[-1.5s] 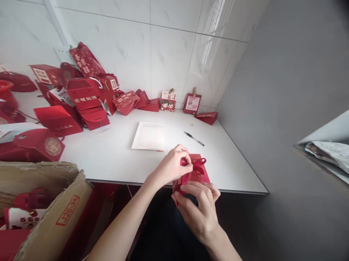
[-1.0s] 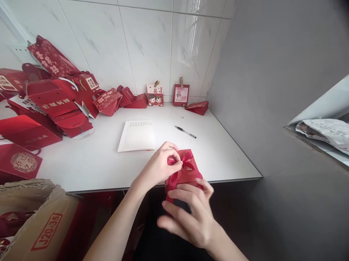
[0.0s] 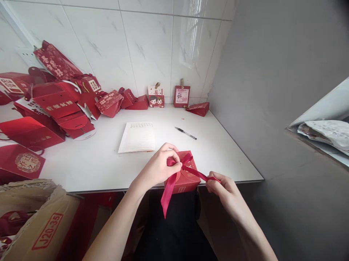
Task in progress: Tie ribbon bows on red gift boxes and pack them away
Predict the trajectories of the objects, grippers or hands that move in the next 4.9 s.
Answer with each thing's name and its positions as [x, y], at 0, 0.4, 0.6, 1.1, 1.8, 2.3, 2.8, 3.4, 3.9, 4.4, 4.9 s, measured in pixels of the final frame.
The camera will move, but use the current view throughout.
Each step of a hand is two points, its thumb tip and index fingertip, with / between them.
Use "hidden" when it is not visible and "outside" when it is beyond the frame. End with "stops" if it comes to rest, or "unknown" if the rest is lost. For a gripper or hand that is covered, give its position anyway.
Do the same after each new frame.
red gift box: [183, 174] [182, 173] [182, 173] [180, 172] [180, 177] [181, 176] [181, 178] [171, 175] [172, 174] [169, 182] [174, 183]
red satin ribbon: [181, 166] [179, 163] [178, 164] [176, 164] [173, 156] [181, 163] [184, 165] [175, 160] [178, 165] [175, 177] [176, 168]
left hand: [180, 163]/[178, 168] [176, 151]/[171, 151] [173, 155]/[163, 167] [166, 157]/[161, 170] [170, 155]/[169, 163] [168, 158]/[168, 159] [179, 166]/[183, 164] [168, 152]/[168, 152] [162, 167]/[164, 165] [166, 170]/[169, 159] [170, 170]/[174, 170]
right hand: [210, 180]/[218, 190] [186, 147]/[200, 159] [186, 151]/[197, 163] [192, 158]/[196, 169] [173, 166]/[173, 158] [200, 158]/[204, 160] [214, 171]/[212, 179] [196, 171]/[199, 184] [205, 182]/[204, 196] [188, 191]/[193, 208] [263, 80]/[264, 94]

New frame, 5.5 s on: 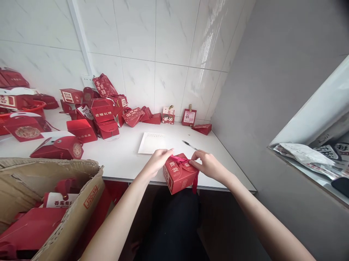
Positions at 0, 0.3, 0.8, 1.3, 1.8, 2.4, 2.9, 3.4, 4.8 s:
red gift box: [180, 174] [181, 172] [183, 171] [187, 171] stops
red satin ribbon: [182, 162] [183, 156] [184, 160] [189, 162] [187, 163] [187, 163] [187, 164] [187, 163] [185, 156]
left hand: [176, 149]/[170, 160] [176, 147]/[174, 154] [161, 157]/[161, 157] [181, 160]/[180, 162] [178, 160]/[170, 166] [178, 158]/[171, 163] [177, 162]/[170, 168] [175, 159]/[170, 166] [177, 152]/[175, 158]
right hand: [191, 161]/[193, 164] [196, 153]/[196, 158] [199, 160]/[206, 166] [202, 162]/[210, 170] [200, 164]/[206, 175] [199, 162]/[205, 174] [198, 167]/[205, 176] [202, 159]/[201, 168] [191, 152]/[189, 154]

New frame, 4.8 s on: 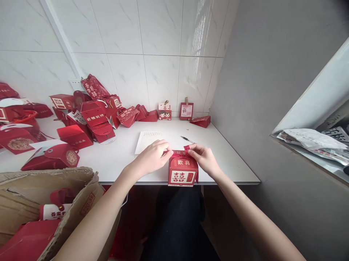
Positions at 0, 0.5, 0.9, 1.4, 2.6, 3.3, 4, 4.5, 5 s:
red satin ribbon: [181, 154] [181, 157] [183, 160] [183, 161] [180, 156] stops
left hand: [172, 151]/[170, 158] [170, 147]/[168, 154] [170, 155]/[167, 162] [164, 166]/[165, 167] [173, 160]/[170, 167] [171, 155]/[177, 161] [177, 153]/[179, 153] [177, 158]/[178, 162] [183, 155]/[185, 161]
right hand: [187, 149]/[186, 151] [199, 155]/[199, 159] [195, 162]/[201, 170] [197, 161]/[202, 169] [184, 154]/[178, 153] [181, 155]/[182, 155] [181, 155]/[187, 154] [183, 157]/[184, 157] [186, 155]/[184, 157]

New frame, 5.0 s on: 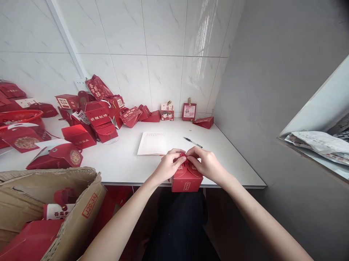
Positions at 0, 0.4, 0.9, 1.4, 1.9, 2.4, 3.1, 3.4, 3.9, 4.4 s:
red gift box: [187, 175] [185, 176] [185, 177] [185, 176] [185, 177] [184, 175] [190, 180] [192, 179] [194, 178] [194, 176]
red satin ribbon: [183, 157] [186, 160] [185, 159] [185, 165] [183, 165] [184, 166] [187, 164] [191, 164] stops
left hand: [186, 156]/[188, 163] [183, 154]/[187, 162] [177, 154]/[180, 164] [176, 163]/[176, 167] [175, 170]/[173, 173] [172, 166]/[168, 170] [178, 170]/[182, 165] [184, 166]/[188, 166] stops
right hand: [189, 157]/[187, 159] [193, 157]/[192, 158] [194, 160]/[191, 163] [200, 166]/[201, 168] [189, 166]/[200, 177] [198, 165]/[204, 173] [182, 159]/[185, 162] [182, 157]/[187, 161] [183, 148]/[187, 152] [205, 161]/[206, 168]

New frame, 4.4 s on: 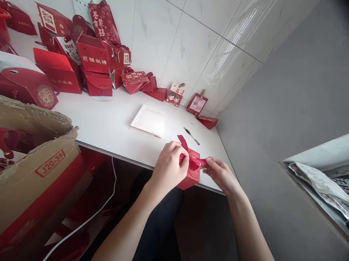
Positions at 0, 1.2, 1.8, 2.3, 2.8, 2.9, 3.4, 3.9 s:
red gift box: [189, 170] [188, 169] [183, 167] [183, 168] [183, 168] [182, 166] [179, 164] [179, 164]
red satin ribbon: [191, 159] [189, 153] [187, 155] [186, 157] [187, 156] [187, 155] [180, 156] [178, 154]
left hand: [185, 157]/[188, 160] [186, 154]/[184, 147] [178, 150]/[167, 159] [176, 148]/[165, 157] [184, 158]/[175, 146] [182, 154]/[176, 146] [190, 141]/[189, 140] [176, 146]/[177, 146]
right hand: [206, 159]/[202, 166] [196, 161]/[199, 174] [203, 160]/[203, 171] [202, 161]/[205, 172] [203, 153]/[199, 158] [204, 157]/[203, 164] [181, 183]/[175, 186] [164, 184]/[149, 194]

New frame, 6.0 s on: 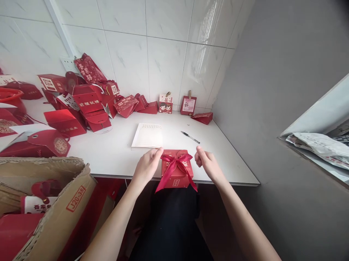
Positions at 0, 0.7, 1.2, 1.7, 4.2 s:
red gift box: [177, 169] [178, 168] [179, 168] [185, 170] [87, 175]
red satin ribbon: [176, 160] [178, 160] [179, 165] [183, 169] hidden
left hand: [163, 149]/[155, 161] [164, 157]/[162, 161] [166, 162]/[168, 160] [173, 172]/[169, 173] unknown
right hand: [196, 146]/[199, 162] [196, 160]/[193, 157] [183, 186]/[193, 149] [188, 189]/[199, 151] [108, 148]/[96, 154]

